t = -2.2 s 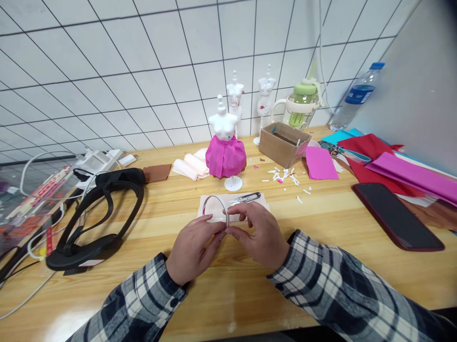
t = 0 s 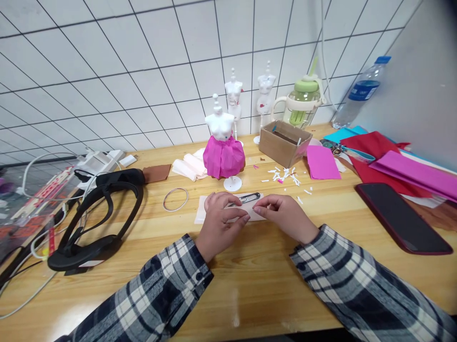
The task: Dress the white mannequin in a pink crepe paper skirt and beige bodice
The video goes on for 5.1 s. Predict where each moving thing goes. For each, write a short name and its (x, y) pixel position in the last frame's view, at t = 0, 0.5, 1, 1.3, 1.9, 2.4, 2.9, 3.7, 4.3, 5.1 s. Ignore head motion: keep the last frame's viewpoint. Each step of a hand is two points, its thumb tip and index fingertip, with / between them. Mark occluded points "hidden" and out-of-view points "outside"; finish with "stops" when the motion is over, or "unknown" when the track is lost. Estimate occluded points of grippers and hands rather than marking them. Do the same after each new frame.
beige crepe paper sheet: (241, 208) (241, 208) (241, 208) (241, 208) (241, 208) (241, 208) (241, 208) (241, 208) (232, 211) (234, 224)
black thread snips: (248, 198) (248, 198) (248, 198) (248, 198) (248, 198) (248, 198) (248, 198) (251, 197) (269, 187) (269, 187)
left hand: (247, 215)/(248, 218) (246, 218)/(247, 221) (247, 217)/(245, 215) (248, 225)/(249, 222) (250, 228)/(255, 215) (252, 228)/(256, 217) (249, 231)/(256, 216) (204, 222)/(197, 214) (225, 226)/(216, 202) (224, 234)/(217, 241)
right hand: (254, 208)/(254, 211) (254, 213)/(250, 211) (264, 207)/(260, 203) (264, 210)/(256, 199) (264, 209)/(262, 201) (264, 210)/(264, 202) (269, 207)/(268, 200) (259, 196)/(258, 195) (234, 228)/(231, 209) (236, 231)/(232, 199)

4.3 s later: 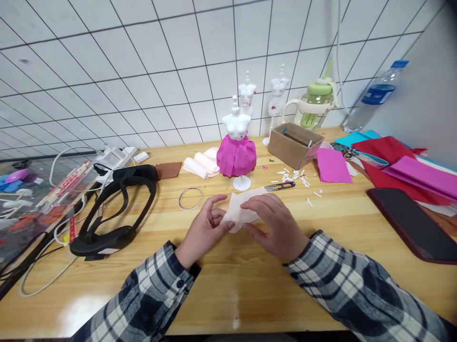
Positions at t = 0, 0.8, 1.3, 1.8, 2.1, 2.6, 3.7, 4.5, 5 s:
beige crepe paper sheet: (243, 208) (245, 220) (257, 236) (253, 219) (249, 202) stops
left hand: (236, 222)/(227, 199) (235, 230)/(228, 237) (234, 248)/(239, 245) unknown
right hand: (245, 224)/(242, 205) (247, 227)/(244, 197) (247, 225)/(239, 201) (251, 219)/(248, 202) (242, 232)/(240, 232) (245, 228)/(242, 227) (243, 228)/(240, 229) (243, 229)/(237, 226) (245, 228)/(243, 227)

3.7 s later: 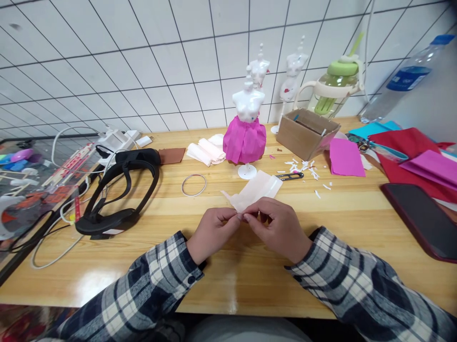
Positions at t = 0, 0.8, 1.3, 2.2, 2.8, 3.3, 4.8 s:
beige crepe paper sheet: (253, 193) (252, 191) (253, 191) (250, 195) (249, 190) (240, 190) (232, 202)
left hand: (244, 216)/(248, 226) (241, 215)/(246, 226) (245, 217)/(247, 231) (242, 216)/(248, 221) (226, 204)/(235, 209) (215, 202)/(224, 213) (237, 207)/(238, 204)
right hand: (247, 216)/(244, 217) (248, 217)/(241, 214) (249, 216)/(247, 216) (267, 200)/(266, 200) (310, 166)/(306, 164) (259, 218)/(261, 181) (250, 207)/(244, 208)

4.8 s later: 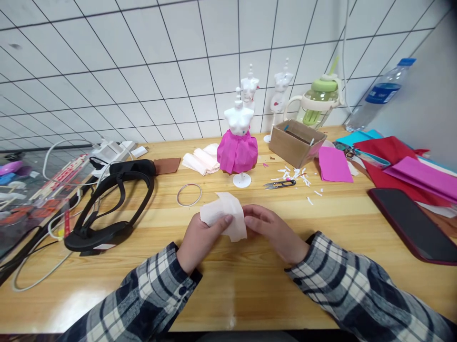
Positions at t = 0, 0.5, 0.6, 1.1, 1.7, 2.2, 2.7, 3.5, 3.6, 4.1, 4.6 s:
beige crepe paper sheet: (227, 212) (232, 211) (232, 211) (234, 216) (240, 217) (244, 213) (243, 215) stops
left hand: (232, 217)/(234, 213) (241, 221)/(241, 215) (242, 221)/(242, 216) (227, 224)/(231, 222) (234, 228)/(236, 225) (233, 226)/(233, 226) (231, 228)/(237, 224) stops
right hand: (244, 216)/(239, 218) (240, 221)/(239, 217) (240, 219)/(239, 217) (241, 225)/(239, 224) (242, 227)/(239, 228) (240, 229)/(234, 228) (241, 227)/(236, 228) stops

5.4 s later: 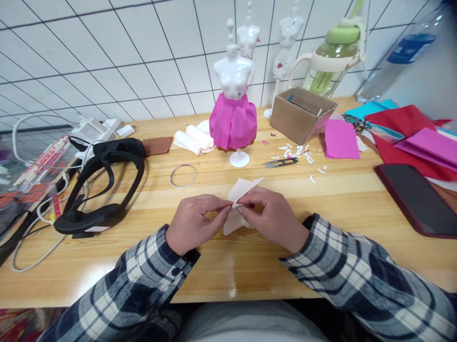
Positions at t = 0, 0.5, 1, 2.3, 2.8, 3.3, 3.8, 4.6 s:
beige crepe paper sheet: (239, 199) (239, 199) (239, 199) (253, 200) (253, 248) (240, 226) (236, 217) (235, 211)
white tape backing strip: hidden hidden hidden (176, 157) (192, 163) stops
left hand: (230, 209)/(234, 207) (229, 209)/(235, 208) (227, 208)/(232, 208) (165, 168)/(168, 164) (222, 226)/(241, 204) (220, 205)/(216, 209) (214, 209)/(215, 204) (213, 204)/(211, 203)
right hand: (239, 207)/(233, 208) (239, 208)/(233, 209) (237, 208)/(232, 209) (257, 195)/(251, 191) (254, 237)/(243, 233) (263, 216)/(248, 206) (267, 209)/(254, 190) (265, 199)/(258, 183)

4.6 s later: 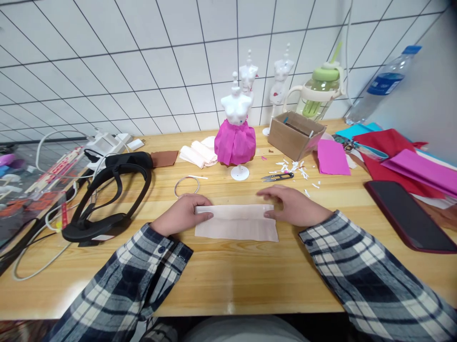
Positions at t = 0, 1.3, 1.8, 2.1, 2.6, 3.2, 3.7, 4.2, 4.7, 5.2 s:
beige crepe paper sheet: (236, 222) (265, 200) (261, 195) (260, 195) (261, 194) (261, 197) (261, 197) (262, 202) (259, 196) (259, 198)
left hand: (215, 215)/(213, 214) (239, 220)/(235, 228) (238, 222)/(244, 228) (237, 224)/(242, 227) (239, 223)/(241, 228) (238, 220)/(238, 230) (236, 220)/(234, 229) stops
right hand: (264, 211)/(257, 196) (239, 222)/(239, 223) (241, 221)/(241, 220) (243, 220)/(242, 221) (244, 221)/(243, 222) (241, 220)/(240, 222) (238, 220)/(238, 223) (239, 221)/(234, 219) stops

